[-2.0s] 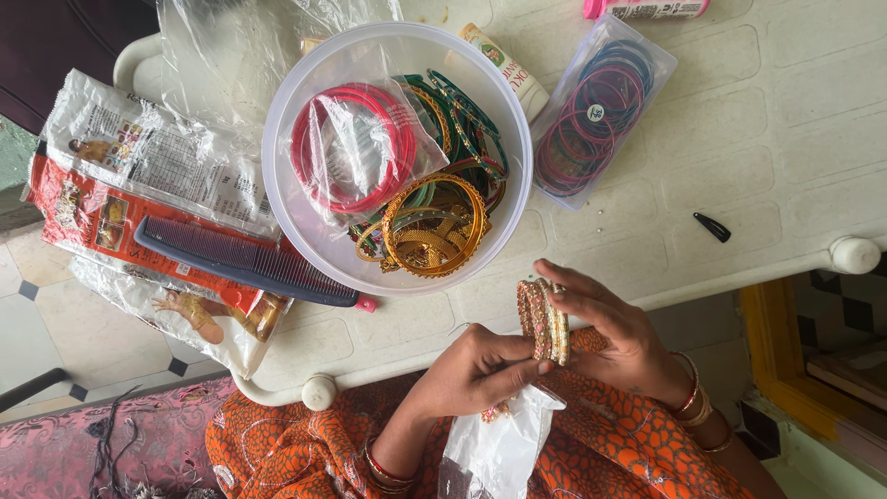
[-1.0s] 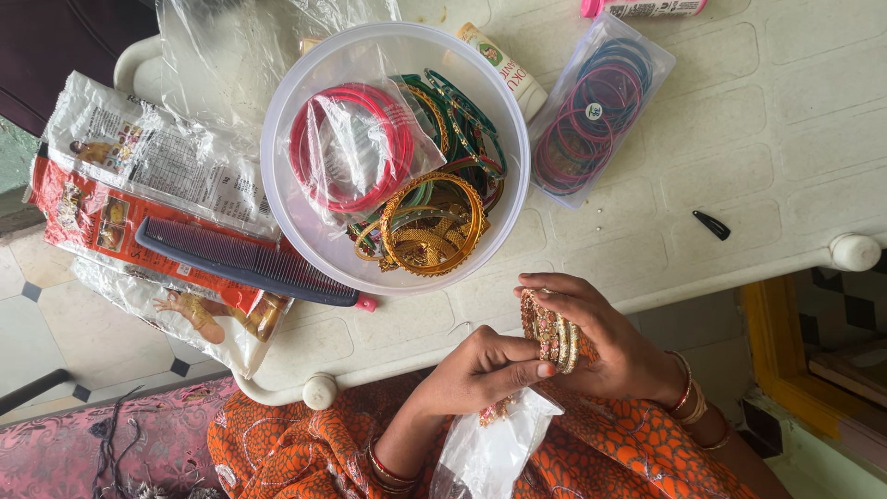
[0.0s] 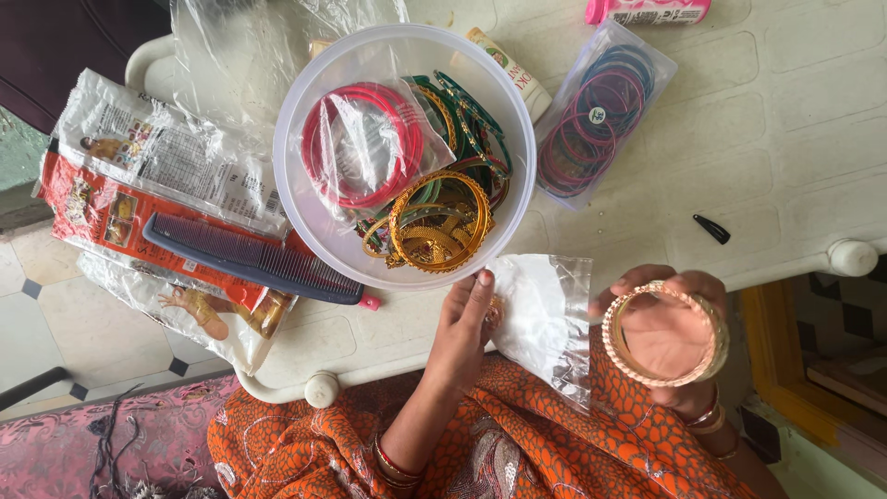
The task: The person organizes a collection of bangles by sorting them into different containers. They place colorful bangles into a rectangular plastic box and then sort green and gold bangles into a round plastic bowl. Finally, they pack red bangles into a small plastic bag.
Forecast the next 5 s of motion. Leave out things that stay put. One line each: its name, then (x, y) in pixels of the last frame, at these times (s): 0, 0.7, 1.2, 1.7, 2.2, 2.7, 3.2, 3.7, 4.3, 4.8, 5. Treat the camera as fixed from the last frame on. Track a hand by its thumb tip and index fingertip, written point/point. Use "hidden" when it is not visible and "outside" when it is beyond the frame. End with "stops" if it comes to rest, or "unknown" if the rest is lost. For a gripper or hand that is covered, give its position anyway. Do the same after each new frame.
stack of gold and rose-gold bangles: (664, 334) (615, 332) (615, 317) (589, 333) (573, 309) (541, 299) (538, 312) (569, 297) (564, 291) (562, 295) (568, 298)
small clear plastic bag with white backing: (541, 322) (551, 330) (555, 331) (554, 335) (555, 317) (540, 297) (538, 314) (569, 294) (564, 289) (554, 294) (557, 297)
left hand: (479, 278)/(489, 259) (514, 290)/(518, 277) (525, 316)/(531, 283) (529, 337)/(523, 280) (539, 334)/(496, 268) (529, 321)/(485, 273) (530, 334)/(502, 285) (496, 298)/(506, 274) (508, 305)/(494, 305) (506, 309)/(501, 298) (508, 310)/(511, 278)
right hand: (658, 392)/(670, 282) (603, 392)/(626, 289) (626, 383)/(616, 269) (620, 381)/(577, 265) (608, 315)/(618, 276) (595, 329)/(600, 263) (578, 325)/(586, 297) (628, 298)/(629, 285) (643, 291)/(620, 259) (581, 320)/(597, 255) (581, 300)/(596, 265)

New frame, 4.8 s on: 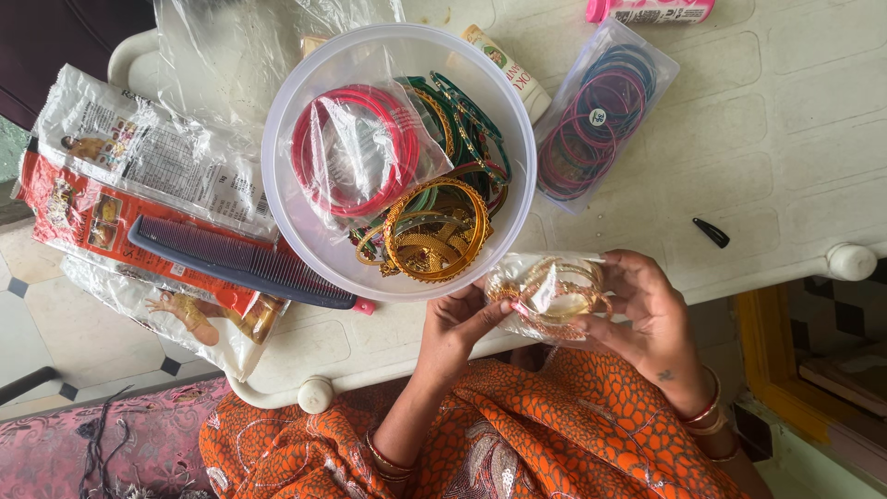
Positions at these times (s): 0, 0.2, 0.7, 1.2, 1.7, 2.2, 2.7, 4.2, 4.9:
stack of gold and rose-gold bangles: (563, 297) (568, 300) (569, 309) (574, 313) (550, 301) (542, 303) (528, 293) (549, 308) (549, 303)
small clear plastic bag with white backing: (554, 295) (557, 299) (556, 302) (555, 302) (553, 298) (560, 301) (549, 298) (537, 314) (546, 314)
left hand: (505, 310)/(500, 299) (508, 311)/(511, 278) (510, 309)/(511, 290) (486, 291)/(501, 296) (485, 288)/(504, 294) (534, 325)/(511, 261) (528, 317)/(511, 265) (491, 320)/(487, 259) (537, 350)/(521, 304)
right hand: (581, 323)/(599, 257) (582, 302)/(597, 267) (583, 305)/(589, 281) (596, 304)/(597, 280) (589, 321)/(598, 271) (589, 315)/(574, 283) (608, 304)/(600, 289) (568, 327)/(574, 306) (590, 315)/(583, 299)

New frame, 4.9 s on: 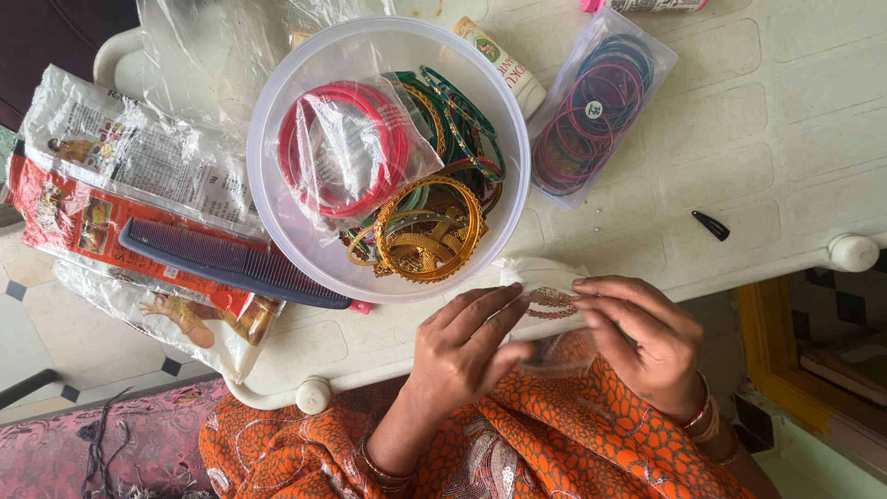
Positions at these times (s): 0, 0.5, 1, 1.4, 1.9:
stack of gold and rose-gold bangles: (549, 301) (548, 315) (550, 312) (550, 316) (528, 319)
left hand: (537, 349)/(521, 302) (522, 321)/(513, 314) (525, 339)/(517, 316) (516, 339)/(516, 320) (498, 326)/(495, 320)

